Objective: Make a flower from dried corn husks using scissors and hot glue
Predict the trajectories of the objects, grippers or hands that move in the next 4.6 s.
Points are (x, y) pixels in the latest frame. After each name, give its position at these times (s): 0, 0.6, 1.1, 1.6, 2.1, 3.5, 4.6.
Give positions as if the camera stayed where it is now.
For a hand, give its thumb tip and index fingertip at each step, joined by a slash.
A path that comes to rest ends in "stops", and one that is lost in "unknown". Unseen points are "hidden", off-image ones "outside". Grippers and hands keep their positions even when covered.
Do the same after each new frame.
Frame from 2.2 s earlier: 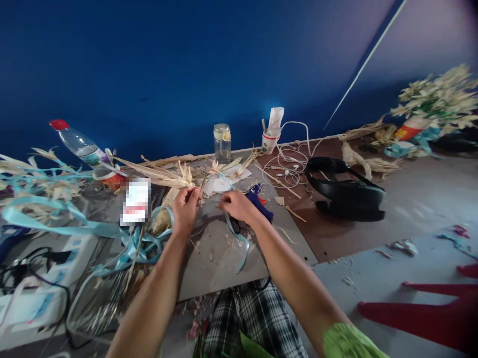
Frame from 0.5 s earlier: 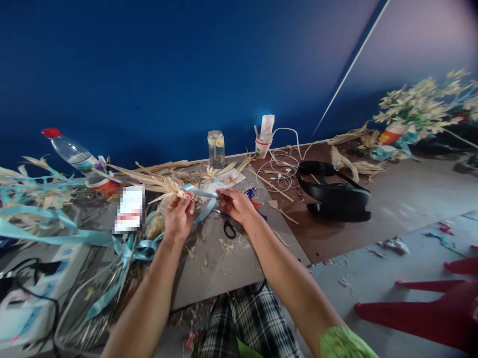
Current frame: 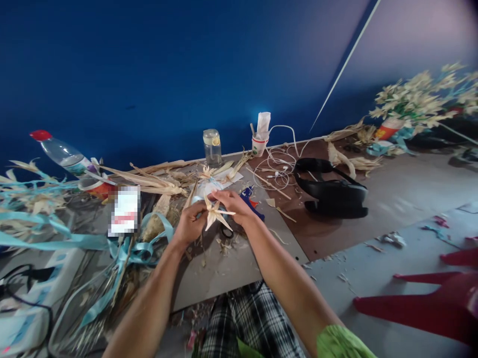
corn husk flower on a stem: (214, 212) (222, 218) (191, 194) (196, 191) (199, 193) (190, 190) (201, 192)
short light blue ribbon: (205, 202) (211, 208) (215, 214) (218, 217) (222, 227) (217, 216) (222, 224)
left hand: (212, 212)/(211, 216) (217, 216)/(218, 220) (201, 200)/(202, 203) (203, 202)/(202, 210) (208, 203)/(208, 211) (198, 198)/(193, 199) (202, 201)/(199, 201)
right hand: (210, 190)/(211, 203) (213, 193)/(214, 190) (210, 196)/(212, 190) (209, 192)/(211, 198) (205, 199)/(209, 206) (211, 195)/(209, 194) (208, 199)/(215, 210)

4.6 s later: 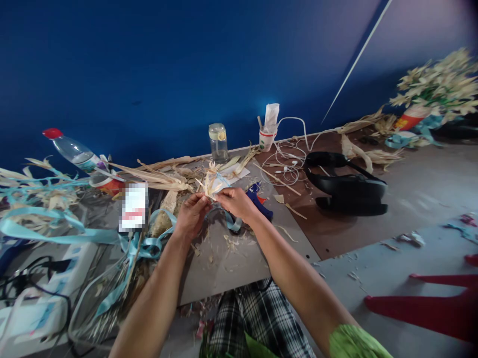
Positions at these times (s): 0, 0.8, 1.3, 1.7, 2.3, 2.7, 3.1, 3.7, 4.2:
short light blue ribbon: (229, 220) (218, 217) (212, 219) (213, 219) (212, 219) (207, 218) (206, 219) (212, 219) (211, 219)
blue hot glue gun: (257, 200) (252, 200) (250, 201) (256, 193) (240, 189) (232, 202) stops
right hand: (214, 195)/(222, 205) (232, 180)/(229, 182) (255, 211)/(263, 201) (260, 198)/(261, 198) (233, 201)/(230, 192) (222, 214)/(222, 211) (223, 214)/(229, 215) (223, 209)/(221, 206) (223, 210)/(221, 205)

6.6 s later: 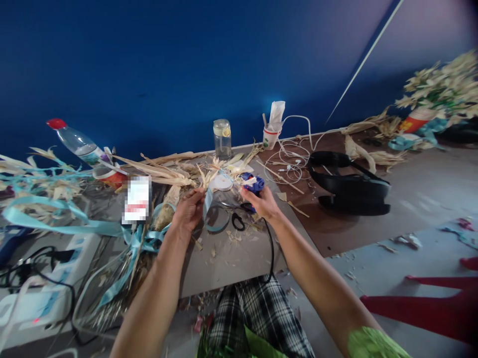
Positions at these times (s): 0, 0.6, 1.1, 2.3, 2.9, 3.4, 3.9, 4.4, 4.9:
corn husk flower on a stem: (206, 182) (209, 181) (208, 181) (223, 179) (213, 186) (208, 186) (201, 189) (212, 183) (211, 187)
short light blue ribbon: (208, 212) (210, 210) (217, 214) (221, 211) (230, 224) (230, 228) (229, 224) (227, 219) (228, 218)
blue hot glue gun: (253, 184) (254, 193) (259, 196) stops
left hand: (208, 190)/(203, 191) (210, 191)/(206, 187) (208, 190)/(203, 187) (207, 189)/(211, 188) (217, 194)/(214, 190) (216, 195)/(215, 192) (212, 198)/(210, 196) (213, 196)/(212, 192) (214, 197)/(211, 196)
right hand: (241, 190)/(243, 195) (257, 200)/(264, 194) (213, 190)/(220, 183) (218, 186)/(220, 193) (217, 194)/(214, 199) (217, 195)/(211, 200) (214, 200)/(204, 200) (211, 195)/(211, 199) (208, 199)/(213, 202)

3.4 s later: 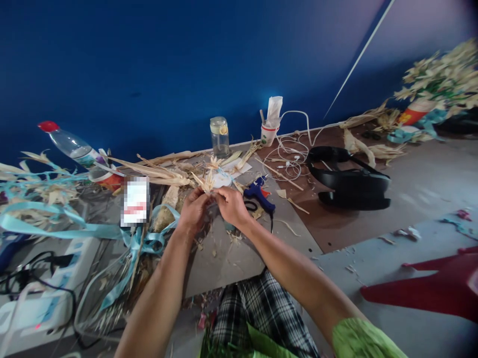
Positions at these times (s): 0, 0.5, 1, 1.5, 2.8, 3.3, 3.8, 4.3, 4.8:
short light blue ribbon: (230, 228) (228, 223) (227, 218) (228, 218) (224, 210) (220, 194) (218, 195) (214, 201) (215, 195)
right hand: (216, 194)/(210, 199) (213, 200)/(203, 200) (209, 195)/(210, 199) (207, 199)/(212, 201) (212, 190)/(217, 202) (217, 187)/(226, 198) (225, 182)/(226, 186) (208, 207)/(208, 193) (217, 189)/(218, 195)

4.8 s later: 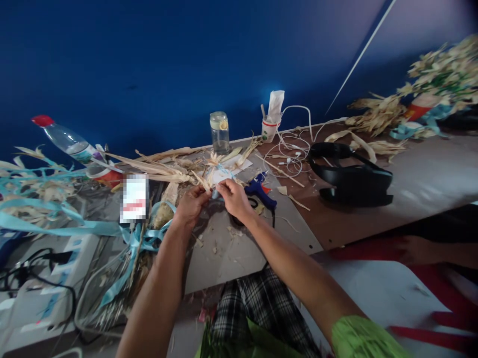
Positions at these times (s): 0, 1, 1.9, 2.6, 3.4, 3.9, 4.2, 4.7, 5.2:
short light blue ribbon: (215, 192) (212, 196) (209, 193) (212, 194) (215, 194) (228, 212) (229, 213) (231, 215) (219, 200)
right hand: (217, 185)/(217, 191) (212, 189)/(215, 196) (214, 197)/(208, 194) (212, 198)/(209, 197) (210, 196)/(213, 194) (210, 199)/(213, 196) (213, 199)/(209, 202) (214, 199)/(214, 198) (214, 203)/(211, 205)

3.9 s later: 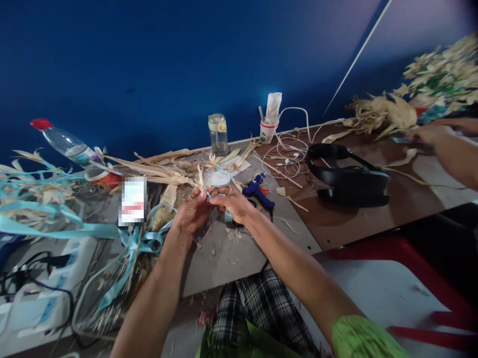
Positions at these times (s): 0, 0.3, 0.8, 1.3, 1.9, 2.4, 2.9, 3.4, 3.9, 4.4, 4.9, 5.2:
short light blue ribbon: (227, 214) (228, 215) (230, 216) (218, 202) (228, 216) (229, 216) (230, 217) (230, 216) (229, 216) (229, 215) (230, 215) (209, 190)

